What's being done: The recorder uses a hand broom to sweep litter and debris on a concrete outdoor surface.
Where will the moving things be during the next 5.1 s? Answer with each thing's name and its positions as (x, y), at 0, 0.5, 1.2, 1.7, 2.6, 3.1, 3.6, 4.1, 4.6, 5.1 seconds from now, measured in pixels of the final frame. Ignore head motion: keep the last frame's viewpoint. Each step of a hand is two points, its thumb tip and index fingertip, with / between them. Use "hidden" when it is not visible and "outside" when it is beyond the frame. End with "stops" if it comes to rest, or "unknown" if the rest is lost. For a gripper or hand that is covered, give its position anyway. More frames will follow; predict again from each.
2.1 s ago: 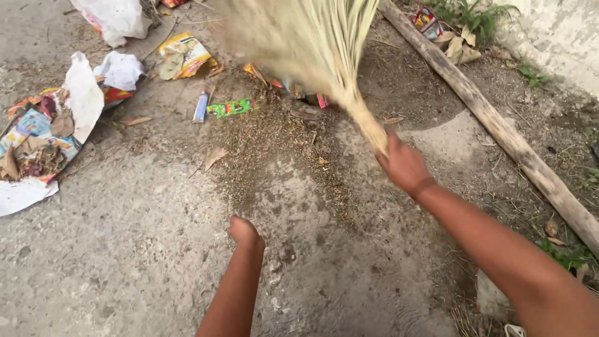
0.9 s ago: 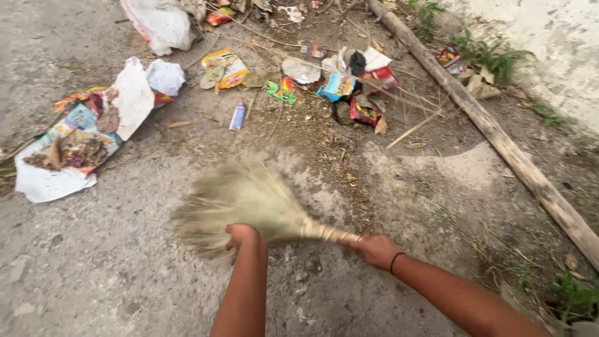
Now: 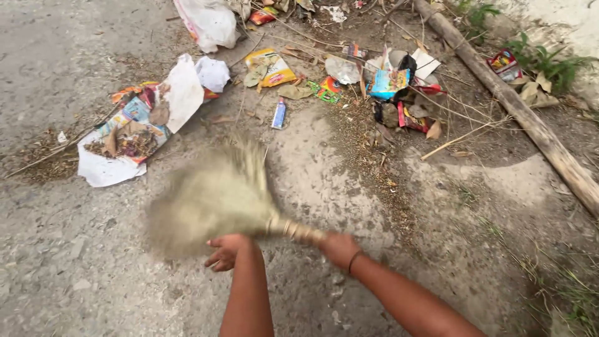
straw hand broom: (245, 213) (322, 123) (327, 162) (382, 258) (437, 206) (452, 160) (381, 179) (448, 133) (427, 172) (379, 166)
left hand: (207, 245)/(205, 271) (225, 233)/(223, 254) (245, 216)/(243, 235) (238, 213)/(241, 226) (285, 212)/(285, 216) (279, 217)/(280, 224) (291, 211)/(293, 213) (294, 210)/(289, 217) (294, 210)/(295, 213) (302, 207)/(284, 212)
right hand: (323, 248)/(325, 244) (359, 209)/(353, 188) (389, 225)/(393, 215) (500, 290)/(502, 275) (553, 265)/(555, 249) (512, 209)/(523, 198) (465, 241)/(462, 225) (489, 224)/(490, 200) (494, 237)/(483, 216) (431, 240)/(439, 215)

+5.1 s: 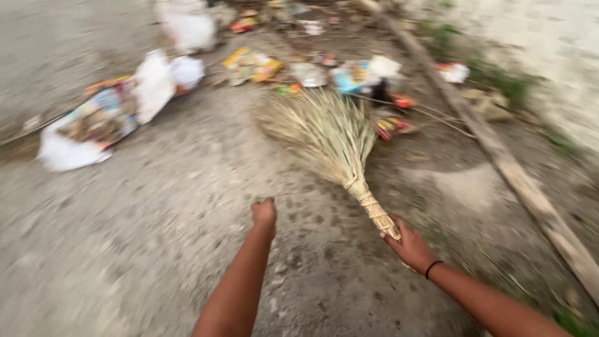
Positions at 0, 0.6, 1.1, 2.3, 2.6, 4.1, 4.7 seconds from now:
straw hand broom: (342, 164) (201, 243) (284, 108) (153, 110) (85, 155) (126, 184) (268, 86)
torn white paper piece: (67, 153) (67, 153) (67, 153) (67, 153) (67, 153) (196, 83) hidden
left hand: (273, 198)/(258, 203) (178, 203)/(171, 214) (202, 167)/(184, 182) (181, 149)/(196, 150) (132, 189)/(164, 174) (185, 199)/(195, 198) (184, 199)/(192, 200)
right hand: (380, 231)/(391, 211) (281, 256)/(264, 252) (313, 188)/(318, 178) (208, 181)/(213, 162) (178, 196)/(161, 192) (196, 216)/(192, 190) (246, 142)/(265, 128)

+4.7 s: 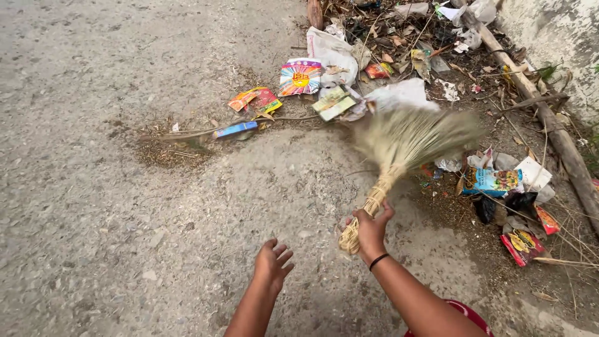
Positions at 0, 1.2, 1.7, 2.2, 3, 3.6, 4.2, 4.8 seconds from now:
straw hand broom: (398, 161) (306, 157) (306, 187) (275, 146) (215, 115) (146, 118) (238, 134) (163, 166)
pale green flat carton: (334, 103) (334, 103) (334, 103) (334, 103) (334, 103) (334, 103) (326, 112) (302, 96)
narrow blue box: (236, 129) (236, 129) (236, 129) (236, 129) (236, 129) (236, 129) (253, 103) (277, 104)
red sachet with yellow edge: (268, 100) (268, 100) (268, 100) (268, 100) (268, 100) (268, 100) (219, 72) (136, 11)
left hand: (272, 242)/(274, 241) (266, 241)/(265, 243) (258, 244)/(261, 250) (237, 258)/(238, 259) (217, 162)/(210, 173) (171, 154)/(157, 173) (195, 171)/(197, 183) (206, 179)/(208, 188)
right hand: (357, 212)/(379, 200) (322, 265)/(336, 231) (330, 254)/(340, 227) (269, 238)/(287, 210) (228, 196)/(245, 170) (187, 192)/(195, 163) (244, 188)/(261, 168) (200, 213)/(199, 198)

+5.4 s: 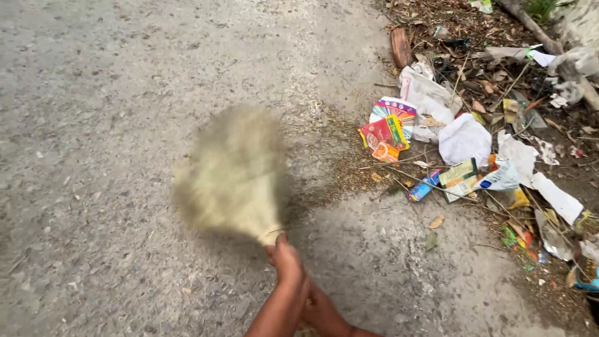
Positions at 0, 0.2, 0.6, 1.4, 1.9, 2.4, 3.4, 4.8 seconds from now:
straw hand broom: (253, 206) (238, 207) (350, 180) (354, 177) (333, 217) (444, 195) (261, 229) (367, 160)
left hand: (284, 234)/(280, 240) (279, 236)/(272, 242) (289, 234)/(274, 248) (293, 238)/(282, 248) (314, 242)/(308, 250) (317, 246)/(306, 256) (309, 236)/(300, 242) (302, 235)/(299, 238)
right hand: (301, 295)/(305, 267) (279, 264)/(278, 246) (331, 268)/(347, 242) (344, 244)/(353, 224) (375, 296)/(378, 271) (408, 292)/(437, 269) (324, 314)/(320, 295) (368, 208)/(374, 191)

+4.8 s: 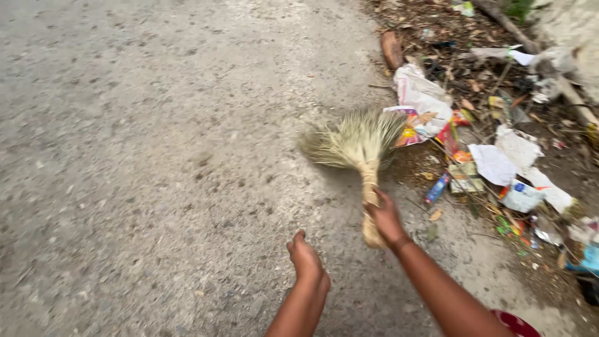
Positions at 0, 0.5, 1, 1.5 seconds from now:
straw hand broom: (363, 157) (303, 216) (328, 204) (395, 151)
sunburst print packet: (402, 126) (402, 126) (402, 126) (482, 141)
left hand: (302, 232)/(299, 235) (330, 233)/(338, 241) (324, 236)/(321, 238) (324, 233)/(321, 233)
right hand: (366, 204)/(372, 187) (350, 277)/(345, 280) (365, 255)/(363, 242) (390, 258)/(400, 229)

